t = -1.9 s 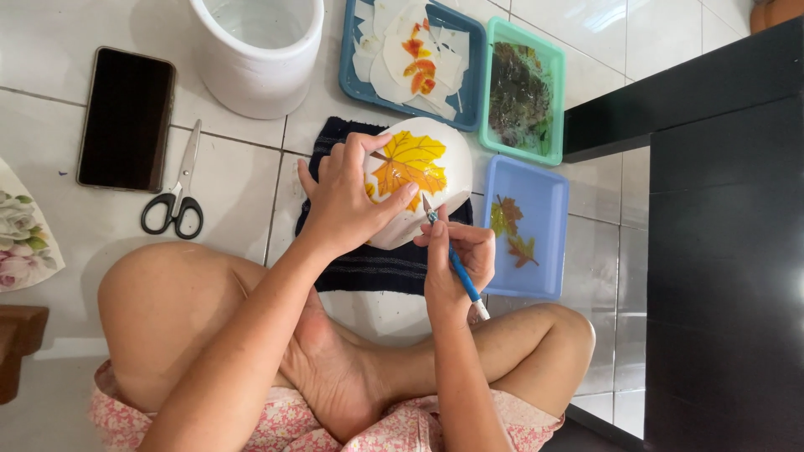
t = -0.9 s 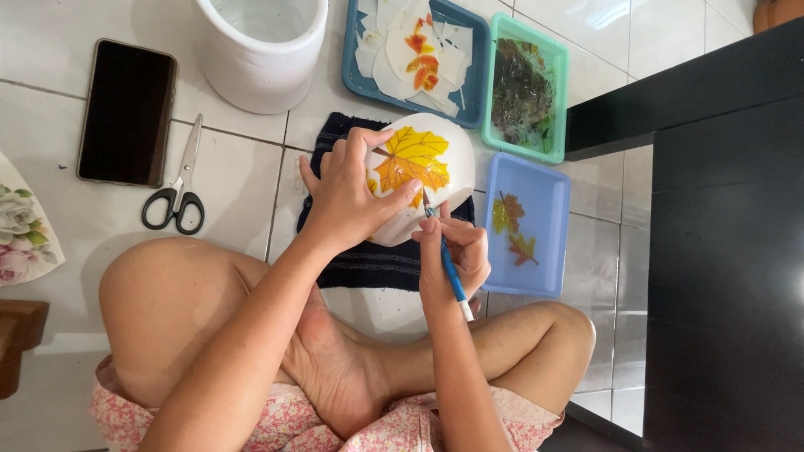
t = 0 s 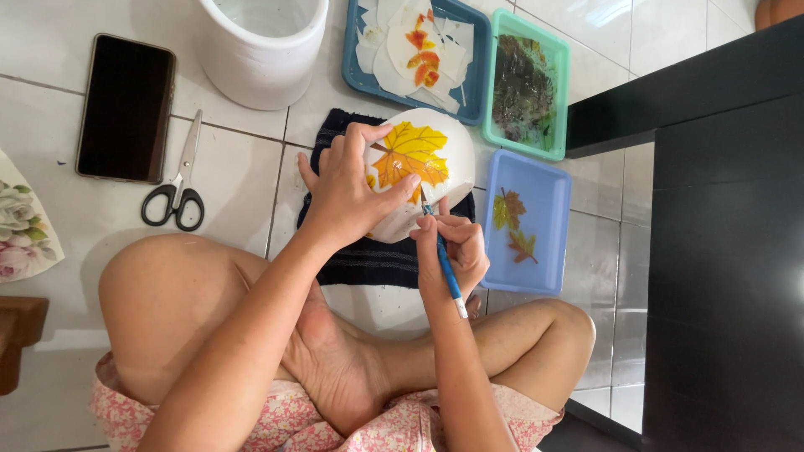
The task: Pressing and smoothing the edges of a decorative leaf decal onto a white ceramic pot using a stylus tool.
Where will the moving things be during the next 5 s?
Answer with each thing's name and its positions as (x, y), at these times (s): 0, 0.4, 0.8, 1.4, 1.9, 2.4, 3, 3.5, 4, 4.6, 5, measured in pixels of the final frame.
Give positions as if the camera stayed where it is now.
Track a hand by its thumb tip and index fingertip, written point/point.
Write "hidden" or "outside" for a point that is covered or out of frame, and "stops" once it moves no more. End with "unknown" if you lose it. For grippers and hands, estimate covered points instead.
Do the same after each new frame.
blue craft knife stylus: (443, 259) (448, 260) (465, 257) (522, 224) (504, 182) (497, 174) (457, 123) (484, 132) (513, 201) stops
right hand: (425, 214)/(433, 232) (426, 218)/(435, 236) (437, 221)/(450, 235) (484, 204)/(485, 202) (455, 184)/(466, 182) (448, 180)/(464, 175) (430, 167)/(440, 149) (442, 166)/(457, 151) (465, 189)/(480, 192) stops

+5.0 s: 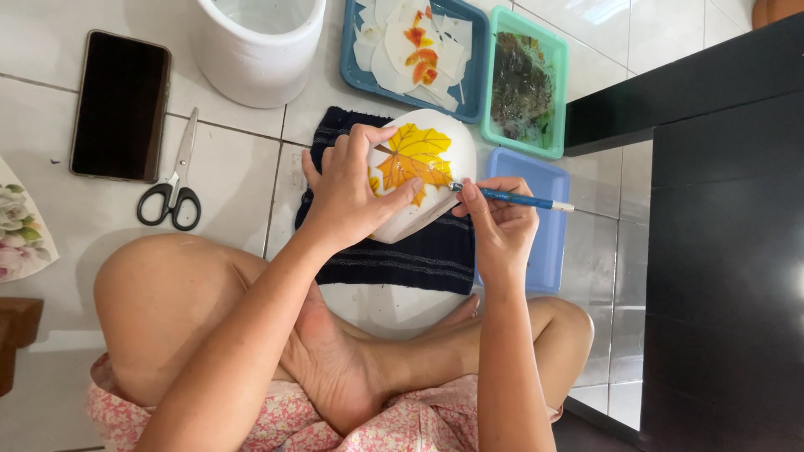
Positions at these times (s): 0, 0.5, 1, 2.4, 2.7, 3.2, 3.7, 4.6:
white ceramic pot with leaf decals: (418, 173) (419, 172) (420, 171) (421, 170) (427, 172) (450, 179) (470, 189) (471, 198)
blue craft knife stylus: (507, 197) (498, 212) (484, 236) (492, 258) (507, 239) (503, 227) (513, 237) (514, 238)
left hand: (418, 192)/(387, 137) (422, 187)/(387, 136) (423, 186)/(384, 132) (422, 175)/(390, 134) (423, 170)/(394, 138) (461, 232)/(467, 217) (468, 241)/(471, 248) (476, 262)/(470, 251)
right hand: (467, 185)/(477, 191) (462, 193)/(471, 200) (455, 205)/(463, 219) (463, 218)/(471, 236) (479, 214)/(495, 191) (455, 226)/(503, 191) (470, 231)/(514, 200) (473, 234)/(516, 205)

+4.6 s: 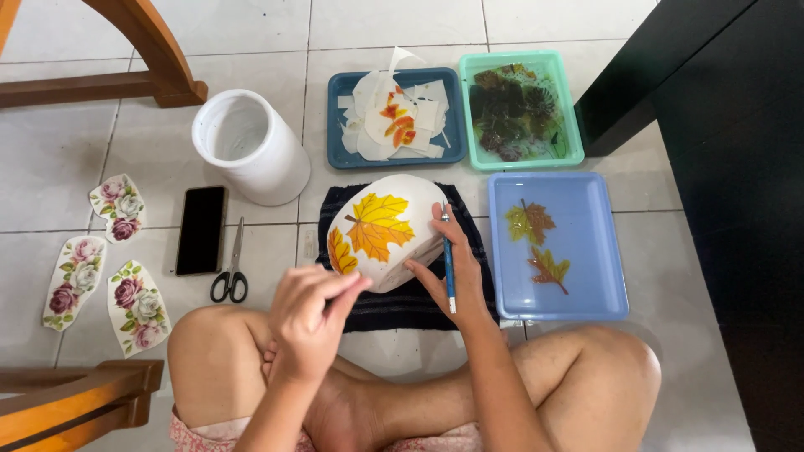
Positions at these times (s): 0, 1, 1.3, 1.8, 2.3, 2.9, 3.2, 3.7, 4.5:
left hand: (370, 285)/(352, 275) (358, 115)/(363, 121) (341, 242)/(313, 205) (398, 279)/(371, 233) (402, 281)/(384, 241) (401, 276)/(399, 251) (401, 276)/(405, 254) (404, 276)/(403, 253) (407, 283)/(381, 258)
right hand: (409, 263)/(432, 226) (404, 256)/(433, 218) (401, 259)/(430, 221) (414, 257)/(440, 226) (408, 250)/(450, 220) stops

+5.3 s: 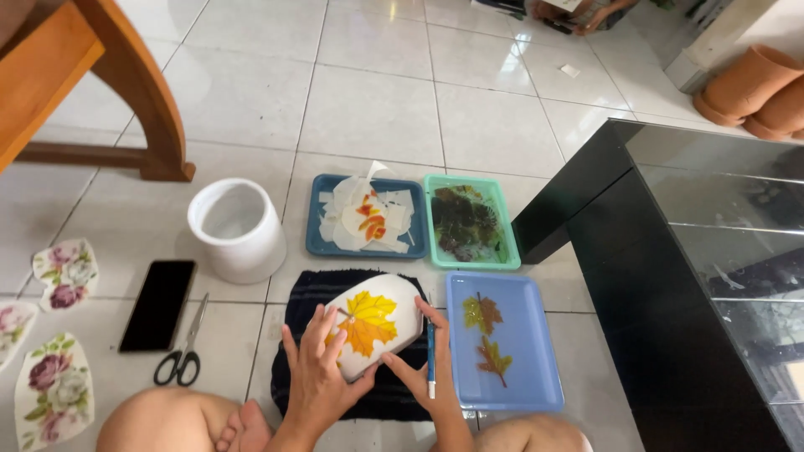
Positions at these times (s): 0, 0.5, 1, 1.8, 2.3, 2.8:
left hand: (376, 365)/(343, 336) (379, 375)/(301, 314) (378, 375)/(303, 307) (377, 383)/(301, 328) (372, 389)/(321, 358) (254, 388)/(257, 365)

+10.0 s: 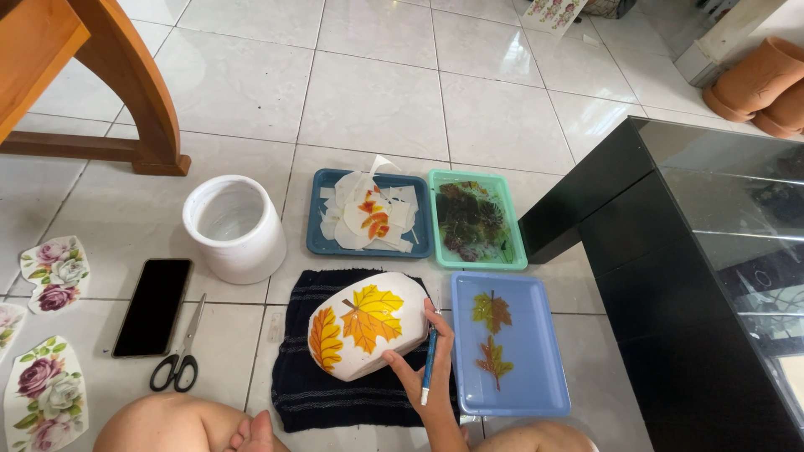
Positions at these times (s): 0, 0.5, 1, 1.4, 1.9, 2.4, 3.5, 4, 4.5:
left hand: (258, 411)/(234, 417) (258, 411)/(241, 407) (262, 417)/(212, 425) (222, 359)/(192, 380) (210, 358)/(181, 381) (210, 365)/(178, 383) (218, 377)/(189, 391) (211, 440)/(201, 404) (260, 406)/(234, 413)

